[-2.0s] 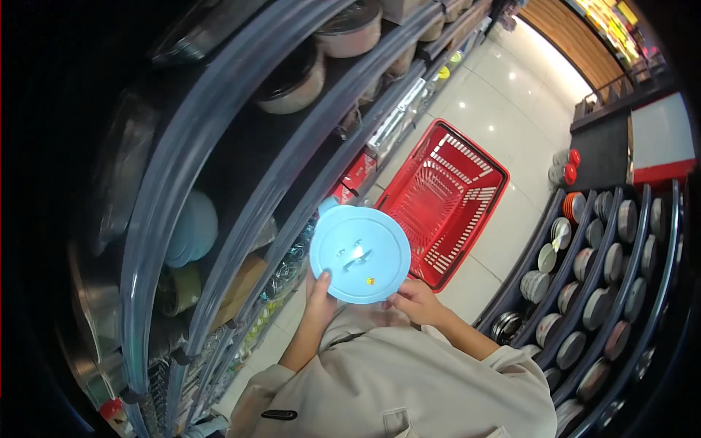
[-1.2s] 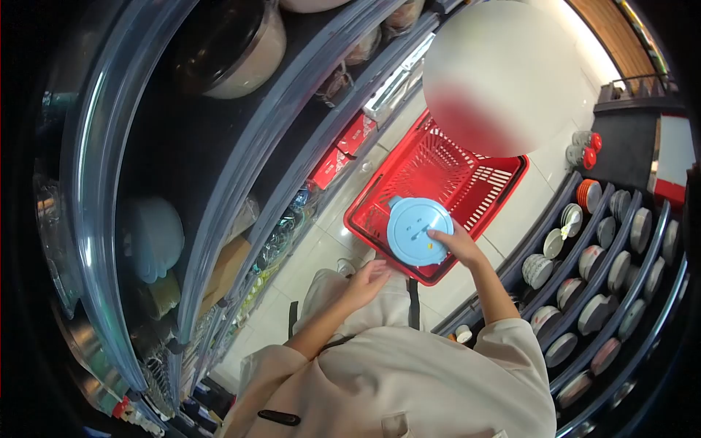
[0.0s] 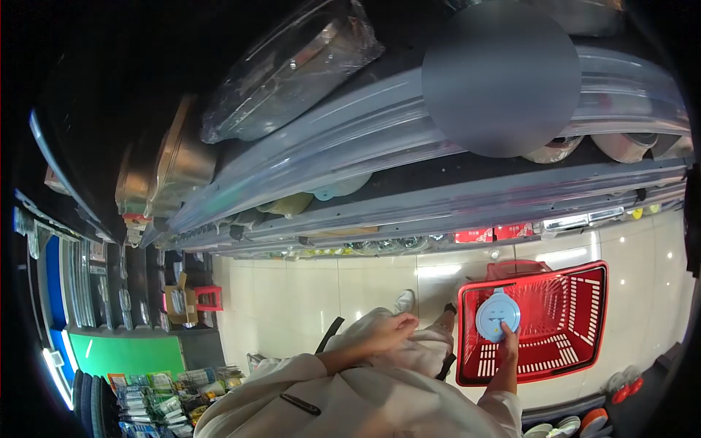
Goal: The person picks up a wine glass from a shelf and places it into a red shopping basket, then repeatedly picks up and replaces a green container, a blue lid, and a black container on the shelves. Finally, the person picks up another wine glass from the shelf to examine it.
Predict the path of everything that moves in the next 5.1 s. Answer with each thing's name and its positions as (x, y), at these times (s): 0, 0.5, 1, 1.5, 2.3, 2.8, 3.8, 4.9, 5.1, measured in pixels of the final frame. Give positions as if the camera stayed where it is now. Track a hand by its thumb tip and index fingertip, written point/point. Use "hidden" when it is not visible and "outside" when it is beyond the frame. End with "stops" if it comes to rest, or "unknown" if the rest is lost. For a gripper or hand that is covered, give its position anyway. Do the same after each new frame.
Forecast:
green lidded container: (287, 204) (287, 204) (287, 204) (264, 208) (316, 304) (391, 356) (553, 307) (542, 301) (542, 301)
left hand: (414, 323)/(417, 322) (315, 241)/(325, 237) (284, 213)/(301, 210) (262, 218)/(273, 222) (289, 315)/(300, 323) (350, 362)/(354, 364) (415, 350)/(418, 342) (404, 344)/(406, 337) (401, 344)/(405, 338)
right hand: (503, 323)/(511, 317) (501, 328)/(507, 320) (513, 338)/(522, 330) (448, 352)/(467, 342) (324, 365)/(339, 347) (390, 378)/(402, 363) (551, 319)/(547, 319) (545, 313)/(537, 309) (546, 316)/(539, 312)

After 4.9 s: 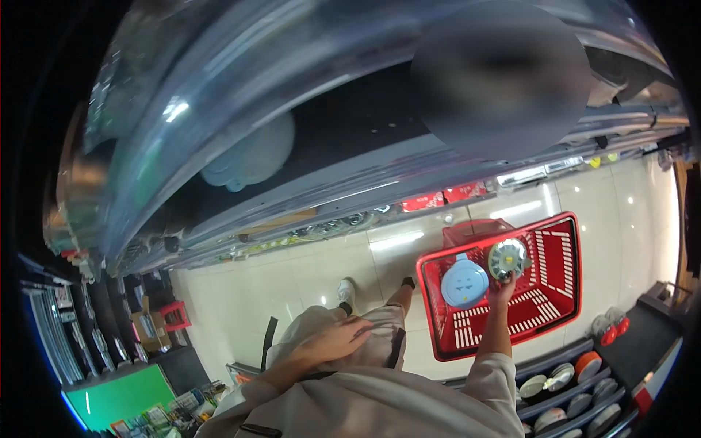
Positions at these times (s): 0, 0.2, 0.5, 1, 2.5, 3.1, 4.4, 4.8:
dark gray plastic-wrapped lidded container: (172, 223) (172, 223) (172, 223) (172, 223) (164, 225) (206, 245) (520, 267) (516, 260)
left hand: (368, 334)/(370, 325) (365, 334)/(369, 326) (352, 329)/(357, 323) (226, 310)/(233, 304) (149, 239)/(161, 248) (214, 312)/(239, 316) (397, 330)/(397, 324) (377, 321)/(380, 317)
right hand: (514, 272)/(505, 269) (517, 275)/(508, 272) (511, 285)/(509, 283) (350, 294)/(348, 294) (331, 336)/(334, 330) (339, 329)/(343, 323) (522, 281)/(522, 277) (519, 274)/(522, 273)

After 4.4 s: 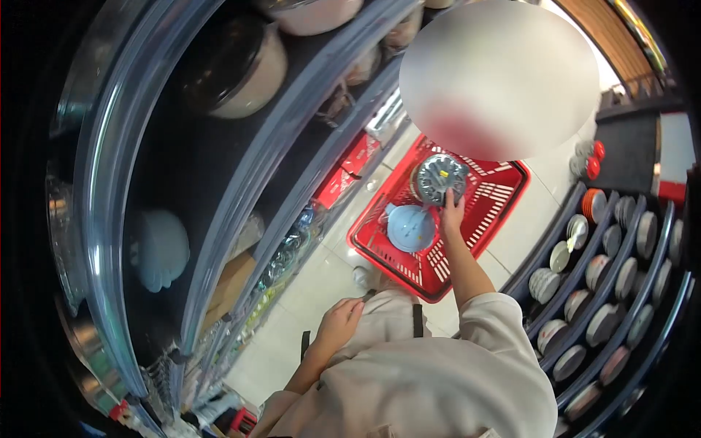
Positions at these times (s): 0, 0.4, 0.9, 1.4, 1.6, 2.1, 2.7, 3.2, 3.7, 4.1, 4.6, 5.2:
light blue lidded bowl: (158, 249) (158, 249) (158, 249) (158, 249) (168, 264) (155, 300) (214, 338) (371, 309) (441, 196) (434, 177) (434, 180) (428, 184)
left hand: (361, 306)/(361, 301) (339, 310)/(342, 305) (200, 304)/(205, 290) (168, 286)/(173, 273) (167, 287)/(172, 277) (166, 329)/(169, 317) (230, 361)/(237, 360) (355, 335)/(362, 331) (372, 294)/(372, 289) (356, 292)/(358, 288) (357, 291)/(358, 287) (351, 306)/(352, 302)
right hand: (451, 190)/(451, 186) (446, 185)/(453, 182) (447, 196)/(458, 196) (442, 251)/(449, 241) (432, 272)/(439, 260) (355, 332)/(365, 312) (284, 374)/(294, 346) (389, 318)/(402, 294) (451, 208)/(460, 199) (444, 186)/(454, 180) (451, 190)/(456, 187) (436, 219)/(433, 225)

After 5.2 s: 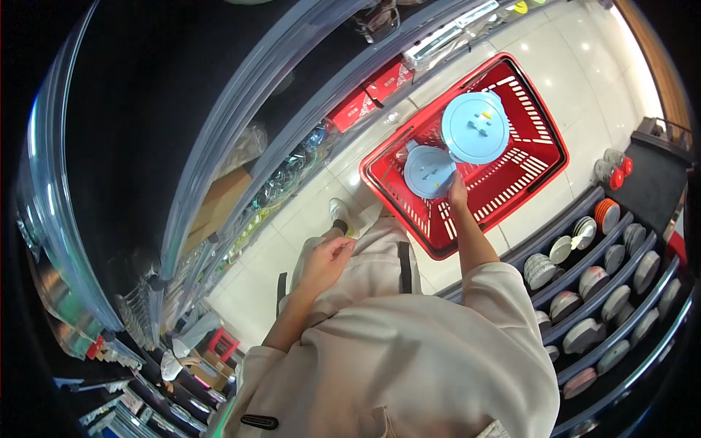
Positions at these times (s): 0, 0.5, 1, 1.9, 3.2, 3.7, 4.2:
light blue lidded bowl: (429, 172) (427, 170) (430, 172) (422, 234) (164, 207) (157, 110) (168, 103)
left hand: (352, 246)/(353, 242) (355, 249)/(357, 245) (358, 243)/(357, 240) (381, 220)/(372, 186) (188, 304)/(177, 280) (220, 294)/(216, 281) (223, 293)/(225, 278)
right hand: (459, 170)/(453, 175) (448, 188)/(448, 178) (443, 199)/(442, 187) (450, 271)/(451, 245) (219, 249)/(212, 203) (177, 114)/(177, 101) (175, 95)/(188, 74)

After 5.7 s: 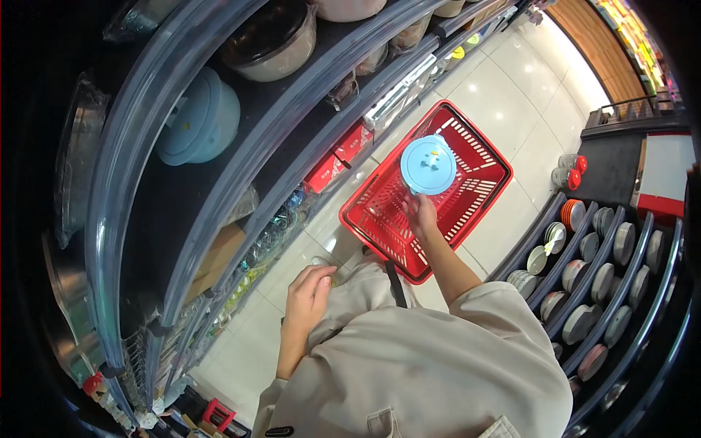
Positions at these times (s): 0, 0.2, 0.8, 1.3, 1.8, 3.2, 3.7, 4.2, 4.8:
light blue lidded bowl: (428, 165) (429, 166) (425, 216) (316, 263) (164, 277) (172, 209) (167, 201) stops
left hand: (327, 278)/(332, 270) (330, 278)/(334, 271) (365, 259)/(361, 235) (294, 278)/(275, 238) (166, 298)/(153, 276) (149, 207)/(149, 193) (155, 276)/(151, 257) (293, 286)/(296, 280) (316, 306)/(317, 298)
right hand: (417, 194)/(415, 191) (421, 195)/(418, 189) (426, 256)/(421, 250) (355, 305)/(350, 283) (210, 290)/(209, 280) (168, 224)/(178, 218) (264, 245)/(262, 237) (386, 215)/(385, 212) (407, 192)/(408, 186)

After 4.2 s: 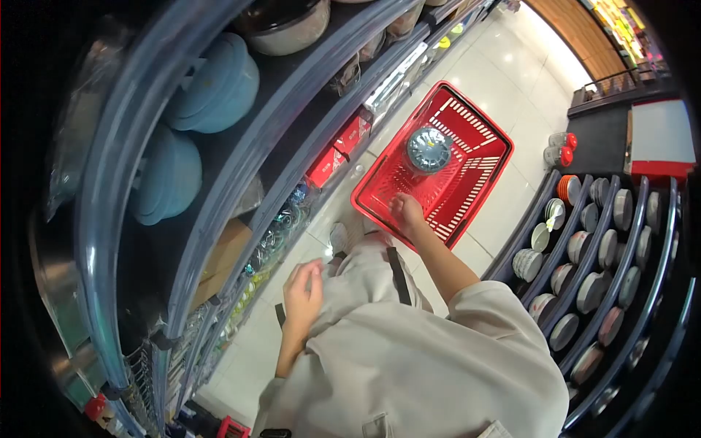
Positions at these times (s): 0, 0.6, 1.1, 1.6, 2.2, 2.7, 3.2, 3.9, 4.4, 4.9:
dark gray plastic-wrapped lidded container: (428, 149) (429, 150) (431, 150) (426, 164) (261, 315) (202, 359) (157, 336) (137, 340) hidden hidden
left hand: (315, 271)/(319, 264) (341, 291)/(342, 283) (340, 277)/(340, 269) (344, 271)/(346, 262) (268, 335)/(229, 300) (208, 373)/(189, 344) (188, 383)/(187, 364) (178, 382)/(179, 368) (179, 358)/(186, 348) (233, 318)/(239, 318)
right hand: (397, 196)/(396, 194) (413, 175)/(412, 169) (421, 176)/(417, 170) (418, 204)/(417, 199) (307, 326)/(301, 319) (243, 364)/(237, 359) (175, 359)/(153, 345) (140, 353)/(121, 330) (162, 349)/(143, 325) (272, 287)/(274, 275)

